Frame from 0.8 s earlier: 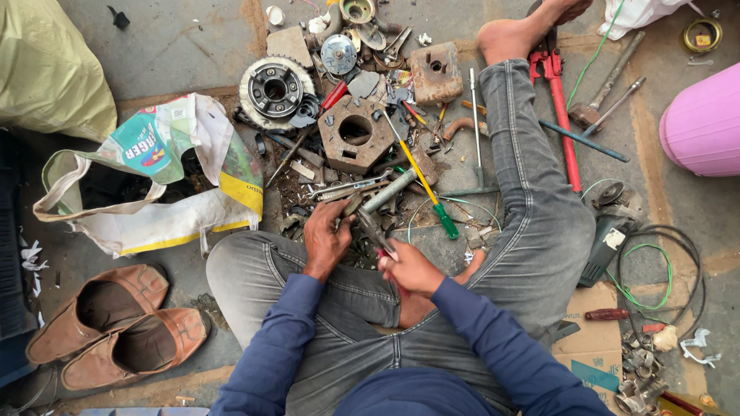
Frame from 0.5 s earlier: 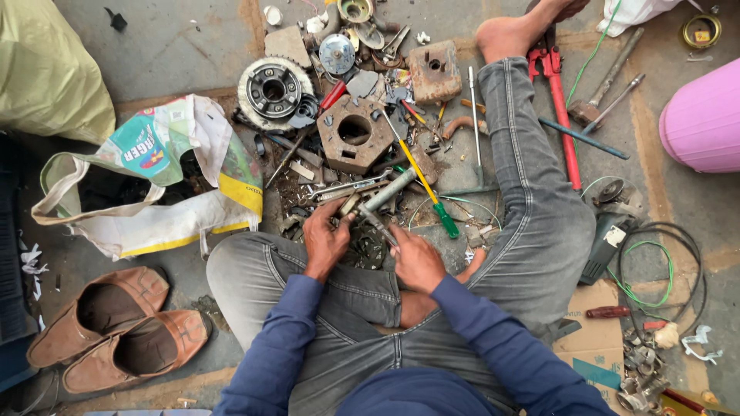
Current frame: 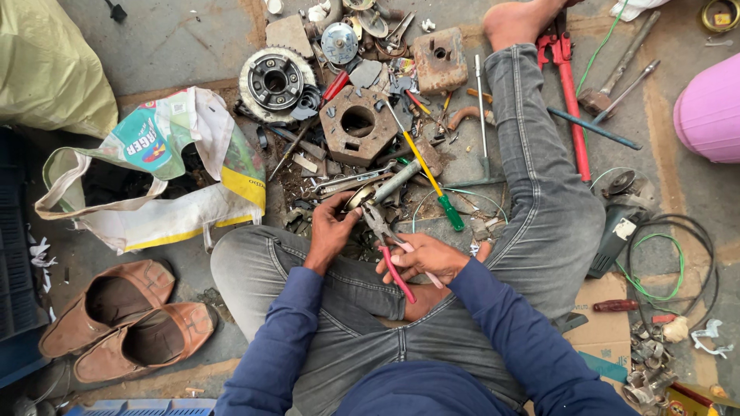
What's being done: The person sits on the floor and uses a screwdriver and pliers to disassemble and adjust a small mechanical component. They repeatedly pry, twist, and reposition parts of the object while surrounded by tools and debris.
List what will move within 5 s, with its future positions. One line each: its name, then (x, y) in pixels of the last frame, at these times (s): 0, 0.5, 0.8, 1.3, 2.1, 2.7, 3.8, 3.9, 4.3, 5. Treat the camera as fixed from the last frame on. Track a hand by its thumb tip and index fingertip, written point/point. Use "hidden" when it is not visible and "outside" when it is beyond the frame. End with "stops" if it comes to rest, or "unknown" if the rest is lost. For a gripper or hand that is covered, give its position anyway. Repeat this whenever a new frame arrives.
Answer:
red-handled pliers: (390, 245) (388, 244) (387, 239) (384, 241) (383, 230) (383, 241) (385, 239) (384, 238) (385, 238) (391, 225)
small round brass-colored component: (360, 199) (362, 198) (359, 198) (359, 195) (356, 195) (358, 194) (357, 192) (357, 192) (359, 192) (340, 186)
left hand: (359, 209)/(358, 195) (355, 206)/(359, 198) (353, 204)/(355, 195) (351, 202)/(355, 194) (349, 201)/(352, 192) (350, 202)/(353, 192) (347, 200)/(352, 192) (348, 199)/(353, 191) (350, 201)/(354, 192) (336, 186)/(336, 178)
right hand: (394, 257)/(381, 251) (396, 258)/(380, 251) (388, 257)/(385, 252) (389, 261)/(377, 249) (394, 253)/(394, 234) (388, 257)/(374, 250) (388, 255)/(374, 248) (389, 254)/(374, 248) (391, 255)/(376, 248) (399, 247)/(400, 230)

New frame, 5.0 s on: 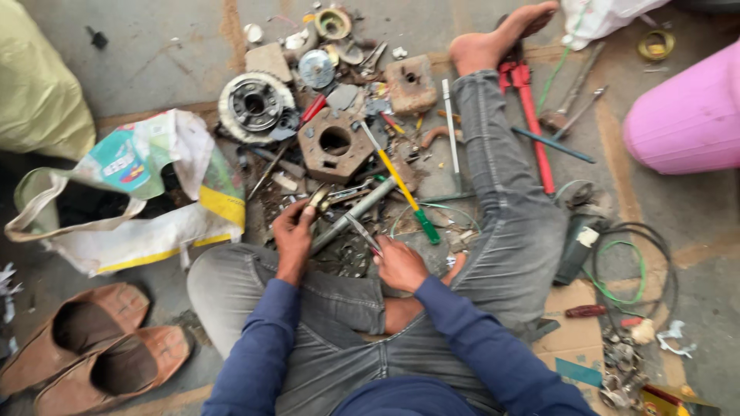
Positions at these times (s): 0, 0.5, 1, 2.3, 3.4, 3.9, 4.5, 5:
red-handled pliers: (369, 239) (379, 226) (395, 232) hidden hidden hidden hidden hidden
small round brass-colored component: (317, 201) (328, 206) (341, 204) hidden (342, 211) stops
left hand: (313, 201)/(313, 194) (326, 200)/(324, 192) (391, 202)/(401, 203) (407, 199)/(408, 194) (347, 218)/(336, 205) (344, 223)/(337, 208) stops
right hand: (375, 259)/(377, 243) (386, 228)/(401, 196) (536, 10)/outside (534, 2)/outside (353, 213)/(354, 214) (352, 214)/(354, 207) stops

